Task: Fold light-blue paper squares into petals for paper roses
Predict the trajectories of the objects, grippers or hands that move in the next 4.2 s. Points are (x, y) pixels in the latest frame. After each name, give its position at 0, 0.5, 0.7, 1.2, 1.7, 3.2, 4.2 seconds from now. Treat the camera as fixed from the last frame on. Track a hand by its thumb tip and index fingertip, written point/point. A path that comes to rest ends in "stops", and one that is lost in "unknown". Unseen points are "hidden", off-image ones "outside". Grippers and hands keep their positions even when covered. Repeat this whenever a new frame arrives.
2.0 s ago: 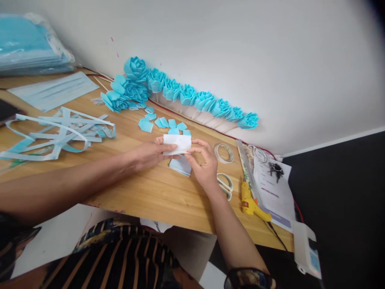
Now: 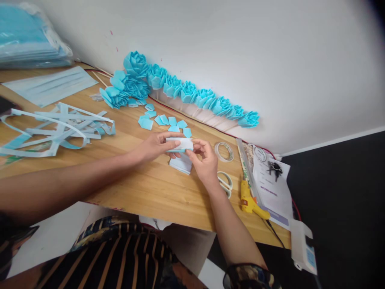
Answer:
left hand: (183, 144)/(186, 137) (178, 150)/(184, 137) (179, 146)/(184, 132) (181, 142)/(175, 150) (178, 140)/(173, 147) (179, 141)/(176, 148) (182, 151)/(177, 158)

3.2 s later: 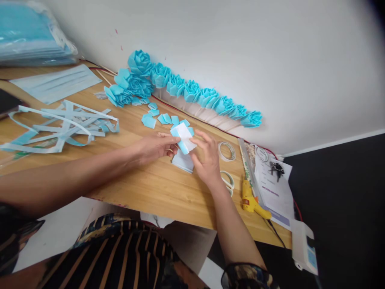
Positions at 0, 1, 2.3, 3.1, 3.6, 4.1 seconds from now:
light-blue paper square with white back: (183, 138) (185, 144) (189, 147) (189, 151) (186, 149) (185, 149)
left hand: (183, 140)/(180, 147) (185, 150)/(180, 157) (186, 148)/(178, 153) (186, 153)/(180, 159) (185, 148)/(177, 154) (186, 148)/(178, 154)
right hand: (193, 151)/(188, 140) (190, 149)/(192, 145) (187, 151)/(187, 147) (187, 149)/(187, 151) (192, 151)/(186, 150) (191, 152)/(183, 151)

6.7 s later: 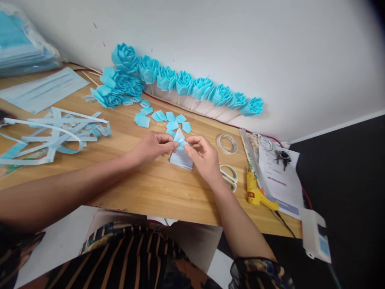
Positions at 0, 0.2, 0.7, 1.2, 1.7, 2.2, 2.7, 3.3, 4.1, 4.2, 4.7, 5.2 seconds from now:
right hand: (186, 146)/(186, 143) (185, 146)/(185, 145) (184, 149)/(185, 150) (185, 148)/(184, 150) (183, 149)/(183, 149) (185, 146)/(186, 151) (185, 145)/(186, 149) (187, 144)/(188, 149) (188, 142)/(187, 150) (185, 145)/(186, 151) (186, 145)/(187, 151) (186, 150)/(182, 142)

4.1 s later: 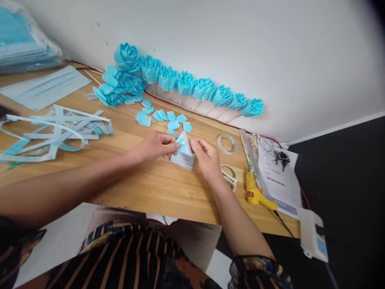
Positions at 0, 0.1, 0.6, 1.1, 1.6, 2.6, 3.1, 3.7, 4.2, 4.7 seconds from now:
left hand: (181, 147)/(175, 154) (182, 147)/(175, 155) (184, 146)/(179, 152) (183, 142)/(175, 148) (183, 148)/(174, 152) (182, 147)/(174, 152) (183, 146)/(173, 152) (182, 148)/(173, 151) (182, 149)/(173, 153) (184, 155)/(176, 157)
right hand: (190, 141)/(187, 149) (187, 144)/(187, 150) (187, 144)/(187, 150) (187, 149)/(183, 141) (183, 148)/(185, 149) (187, 144)/(190, 140) (184, 146)/(185, 147) (183, 147)/(183, 142) (183, 146)/(184, 146) (184, 147)/(183, 148)

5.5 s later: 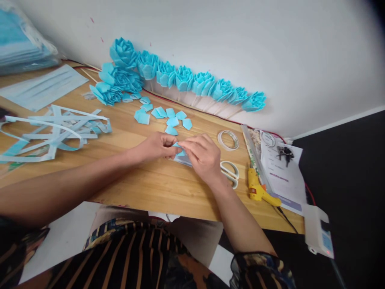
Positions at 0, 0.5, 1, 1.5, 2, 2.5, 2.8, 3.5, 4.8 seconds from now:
light-blue paper square with white back: (178, 145) (178, 144) (177, 143) (179, 142) (179, 141) (180, 143) (179, 144) (179, 143) (174, 136)
left hand: (184, 152)/(174, 154) (184, 147)/(174, 149) (185, 147)/(176, 148) (184, 144)/(175, 147) (183, 143)/(173, 148) (182, 144)/(173, 150) (182, 141)/(176, 147) (183, 146)/(174, 149) (177, 138)/(171, 141)
right hand: (185, 145)/(176, 146) (187, 145)/(173, 140) (186, 146)/(174, 139) (188, 143)/(184, 128) (185, 145)/(180, 129) (185, 144)/(179, 132) (185, 145)/(179, 133) (185, 145)/(179, 133) (208, 159)/(204, 158)

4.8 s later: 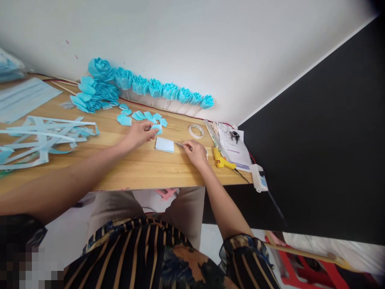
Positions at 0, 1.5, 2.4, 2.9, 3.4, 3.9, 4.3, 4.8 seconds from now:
light-blue paper square with white back: (157, 129) (164, 139) (163, 138) (162, 137) (160, 137) (162, 139) (164, 132) (166, 132)
left hand: (160, 130)/(155, 133) (166, 140)/(162, 143) (166, 139)/(161, 141) (165, 137)/(162, 140) (164, 134)/(161, 139) (166, 138)/(161, 142) (167, 137)/(163, 140) (165, 135)/(162, 139)
right hand: (185, 145)/(182, 145) (171, 135)/(168, 133) (169, 138)/(165, 136) (168, 138)/(164, 138) (166, 141)/(162, 136) (166, 139)/(161, 132) (168, 136)/(164, 127) (170, 135)/(165, 126)

